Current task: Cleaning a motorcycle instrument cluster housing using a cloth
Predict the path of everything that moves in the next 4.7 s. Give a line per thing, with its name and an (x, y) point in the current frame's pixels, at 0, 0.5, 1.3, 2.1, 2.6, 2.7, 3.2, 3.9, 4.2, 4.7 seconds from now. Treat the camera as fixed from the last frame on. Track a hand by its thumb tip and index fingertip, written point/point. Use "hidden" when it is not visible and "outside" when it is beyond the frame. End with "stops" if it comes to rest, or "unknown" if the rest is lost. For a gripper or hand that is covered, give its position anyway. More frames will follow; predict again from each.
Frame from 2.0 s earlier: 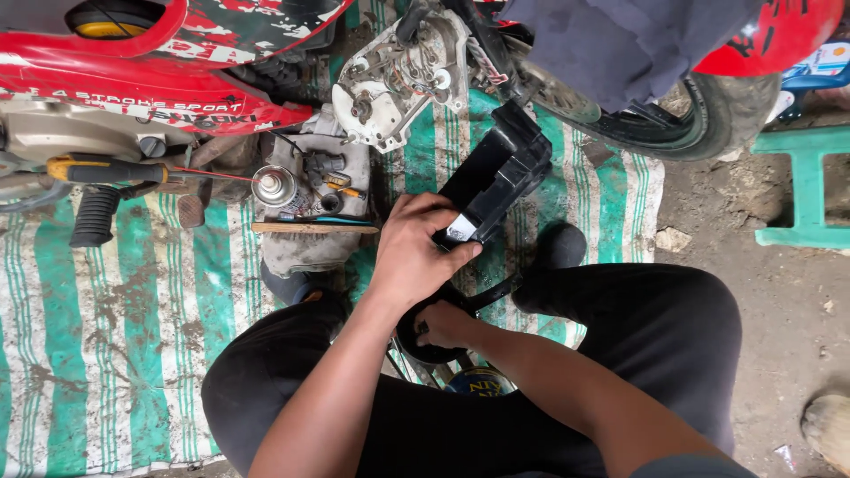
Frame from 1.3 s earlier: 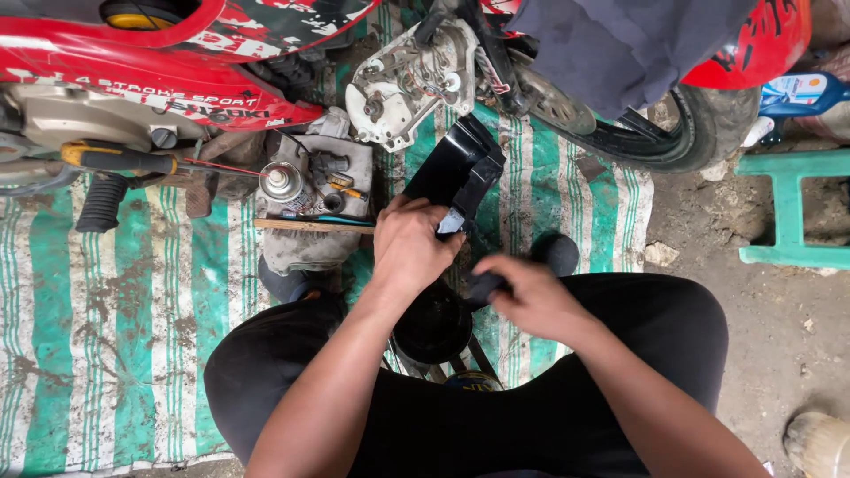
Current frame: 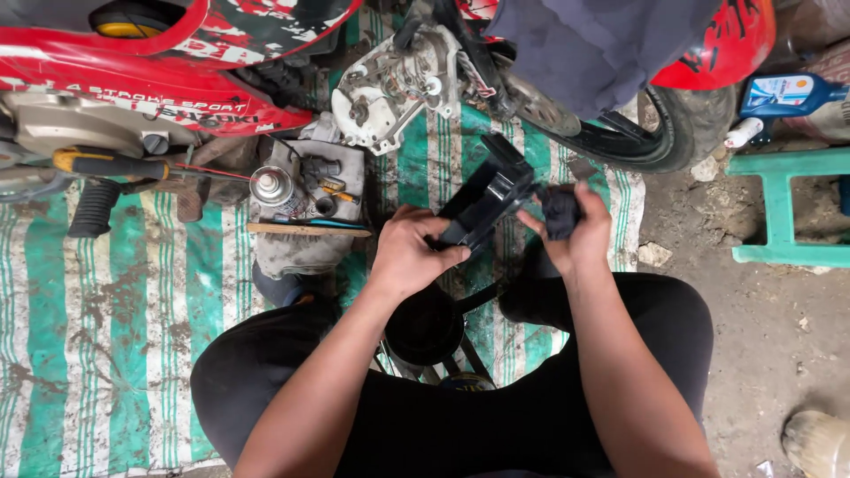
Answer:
black instrument cluster housing: (483, 195) (463, 209) (441, 217) (452, 199) (456, 196) (456, 195) (458, 196) (434, 207) (428, 222) (436, 205)
small dark cleaning cloth: (559, 212) (506, 211) (460, 244) (501, 228) (523, 214) (501, 209) (454, 238) (473, 202) (480, 189) (490, 229)
left hand: (464, 256)/(453, 241) (462, 258)/(447, 229) (459, 231)/(442, 250) (436, 216)/(457, 211) (480, 258)/(476, 219) (466, 251)/(469, 223) (461, 251)/(459, 239) (466, 258)/(455, 254) (475, 264)/(462, 260) (470, 260)/(466, 249)
right hand: (588, 184)/(572, 193) (496, 204)/(502, 199) (456, 255)/(452, 237) (496, 217)/(506, 199) (520, 203)/(517, 182) (490, 200)/(488, 179) (459, 239)/(453, 232) (456, 210)/(455, 199) (467, 183)/(464, 171) (484, 221)/(480, 210)

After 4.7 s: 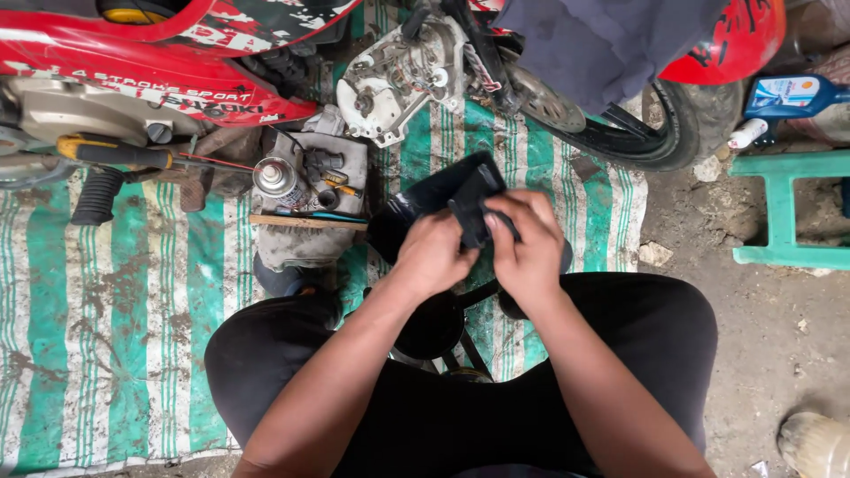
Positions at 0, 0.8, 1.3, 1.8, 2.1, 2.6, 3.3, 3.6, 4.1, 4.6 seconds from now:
black instrument cluster housing: (441, 199) (464, 206) (464, 231) (458, 238) (461, 229) (460, 225) (445, 212) (448, 223) (430, 188) (433, 186)
small dark cleaning cloth: (494, 223) (554, 237) (536, 233) (508, 224) (512, 253) (519, 244) (487, 240) (508, 220) (480, 267) (469, 240)
left hand: (474, 254)/(469, 244) (457, 221)/(464, 213) (448, 198)/(442, 206) (464, 196)/(448, 213) (444, 176)/(437, 194) (430, 186)/(425, 202) (434, 192)/(436, 201) (434, 189)/(435, 197) (435, 208)/(430, 209) (427, 201)/(424, 191)
right hand: (489, 216)/(485, 204) (568, 219)/(560, 203) (524, 228)/(513, 227) (502, 218)/(488, 214) (525, 235)/(511, 225) (508, 227)/(507, 215) (483, 228)/(475, 215) (492, 219)/(480, 207) (487, 241)/(480, 217) (485, 228)/(480, 194)

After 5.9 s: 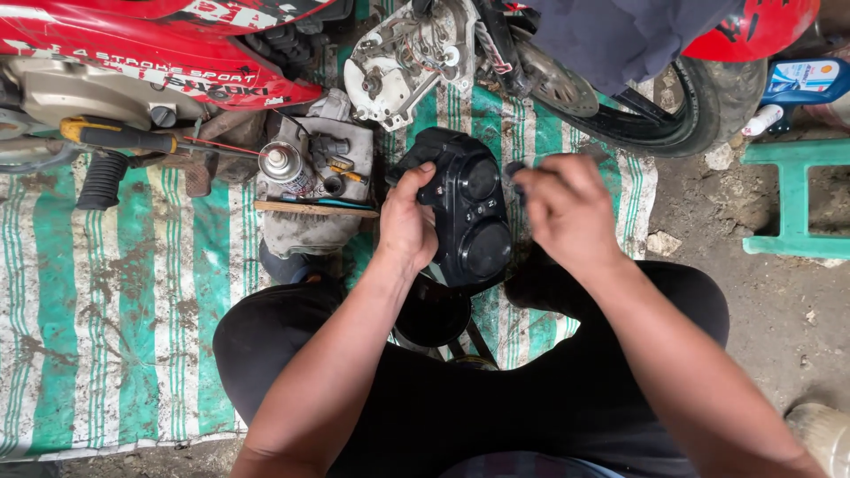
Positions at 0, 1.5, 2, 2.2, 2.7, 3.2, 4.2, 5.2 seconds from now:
black instrument cluster housing: (460, 207) (434, 172) (443, 176) (443, 169) (444, 181) (459, 200) (428, 180) (441, 180)
small dark cleaning cloth: (517, 179) (479, 222) (533, 182) (491, 177) (493, 172) (546, 238) (520, 250) (502, 216)
left hand: (436, 162)/(430, 170) (452, 182)/(448, 181) (445, 165)/(442, 164) (479, 200)/(472, 181) (521, 242)/(482, 196) (448, 165)/(443, 159) (424, 167)/(400, 155) (397, 177)/(403, 156)
right hand: (529, 182)/(518, 180) (473, 199)/(477, 196) (587, 137)/(591, 129) (484, 198)/(493, 172) (490, 211)/(473, 164) (560, 236)/(562, 192) (511, 269)/(523, 223) (491, 235)/(480, 202)

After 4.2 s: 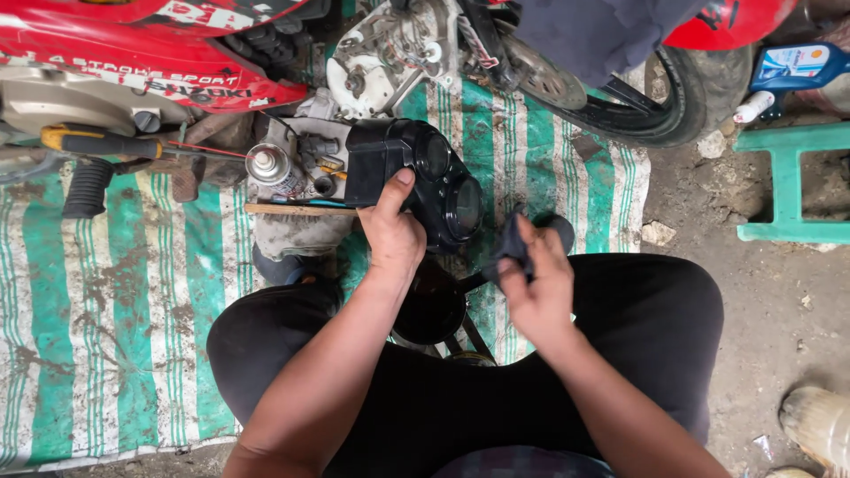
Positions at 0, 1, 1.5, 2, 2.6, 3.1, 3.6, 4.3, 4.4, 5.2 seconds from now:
black instrument cluster housing: (417, 179) (431, 178) (424, 174) (422, 171) (417, 166) (422, 172) (425, 170) (431, 174) (434, 179) (420, 168)
small dark cleaning cloth: (511, 247) (492, 214) (480, 211) (483, 249) (468, 283) (492, 248) (503, 267) (544, 246) (542, 238) (445, 276)
left hand: (413, 166)/(388, 155) (386, 176)/(392, 156) (393, 172)/(393, 145) (378, 172)/(382, 142) (403, 181)/(385, 144) (391, 173)/(379, 146) (382, 174)/(385, 146) (360, 163)/(373, 138) (364, 167)/(378, 140) (358, 169)/(363, 149)
right hand: (504, 266)/(514, 220) (482, 232)/(469, 199) (482, 239)/(463, 211) (473, 262)/(452, 239) (479, 261)/(462, 240) (490, 260)/(469, 234) (514, 253)/(508, 234) (554, 242)/(572, 203) (555, 230)/(550, 203) (477, 263)/(479, 238)

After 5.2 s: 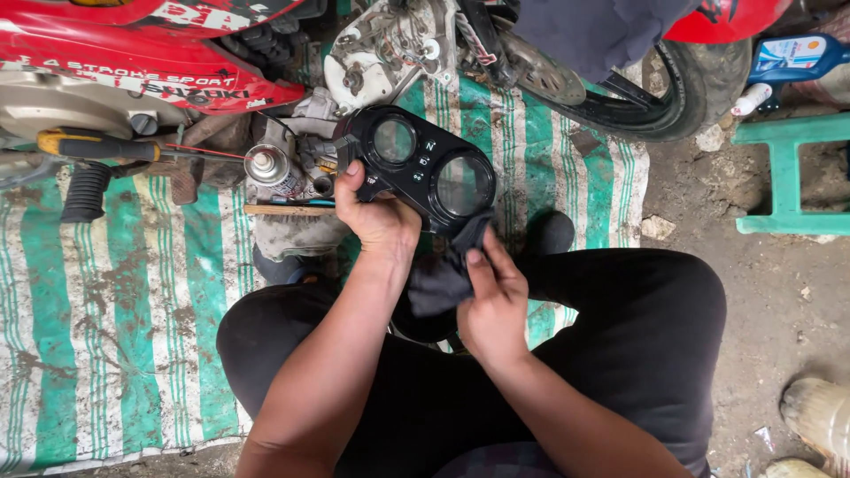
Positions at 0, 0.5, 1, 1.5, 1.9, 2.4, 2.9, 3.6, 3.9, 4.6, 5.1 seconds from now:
black instrument cluster housing: (417, 166) (387, 183) (388, 179) (398, 178) (401, 184) (418, 202) (417, 198) (420, 198) (422, 196) (415, 190) (412, 179)
small dark cleaning cloth: (444, 272) (427, 303) (442, 294) (458, 284) hidden hidden hidden hidden hidden hidden hidden
left hand: (356, 167)/(360, 148) (340, 193)/(348, 162) (343, 189)/(355, 152) (357, 182)/(371, 155) (362, 192)/(375, 162) (346, 193)/(377, 169) (338, 181)/(371, 161) (349, 179)/(379, 159) (352, 173)/(382, 152) (341, 163)/(370, 148) (335, 156)/(362, 145)
right hand: (475, 258)/(476, 234) (432, 300)/(424, 296) (420, 320)/(416, 302) (460, 293)/(444, 274) (431, 315)/(421, 302) (420, 323)/(424, 313) (416, 320)/(422, 307) (405, 321)/(409, 299) (410, 322)/(414, 294) (397, 291)/(416, 308) (419, 308)/(413, 302)

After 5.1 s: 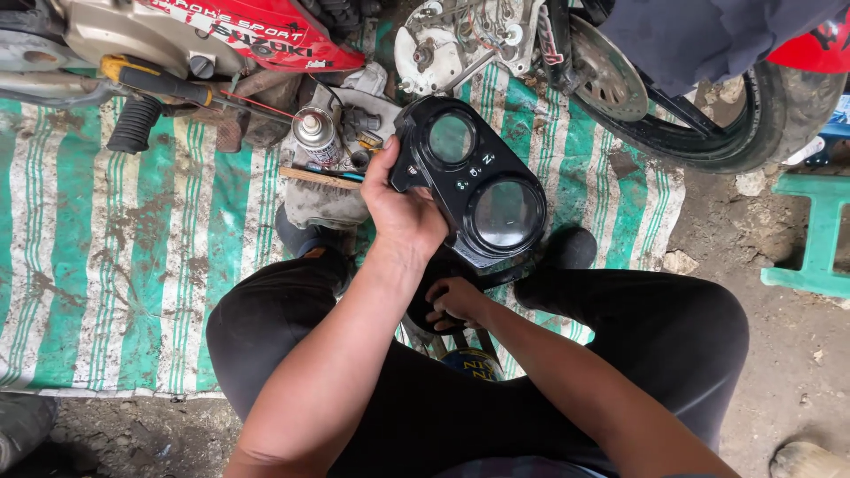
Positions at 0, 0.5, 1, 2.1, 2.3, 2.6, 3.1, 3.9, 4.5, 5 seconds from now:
black instrument cluster housing: (470, 179) (467, 179) (450, 162) (441, 165) (440, 170) (426, 157) (438, 150) (452, 159) (451, 168) (479, 201)
small dark cleaning cloth: hidden hidden (463, 311) (551, 229) (534, 216) (511, 257) (486, 262) (578, 267) (529, 182) (532, 163)
left hand: (394, 141)/(424, 134) (388, 143)/(415, 137) (380, 149)/(401, 129) (369, 150)/(385, 136) (361, 152)/(376, 141) (363, 158)/(376, 141) (398, 171)/(393, 138) (386, 160)/(399, 131) (421, 172)/(421, 137) (473, 192)/(462, 170)
right hand: (434, 306)/(427, 299) (417, 288)/(442, 309) (468, 327)/(451, 308) (552, 227)/(570, 198) (528, 219)/(535, 194) (523, 259)/(520, 239) (495, 254)/(493, 252) (606, 261)/(602, 235) (510, 185)/(517, 162) (527, 171)/(505, 176)

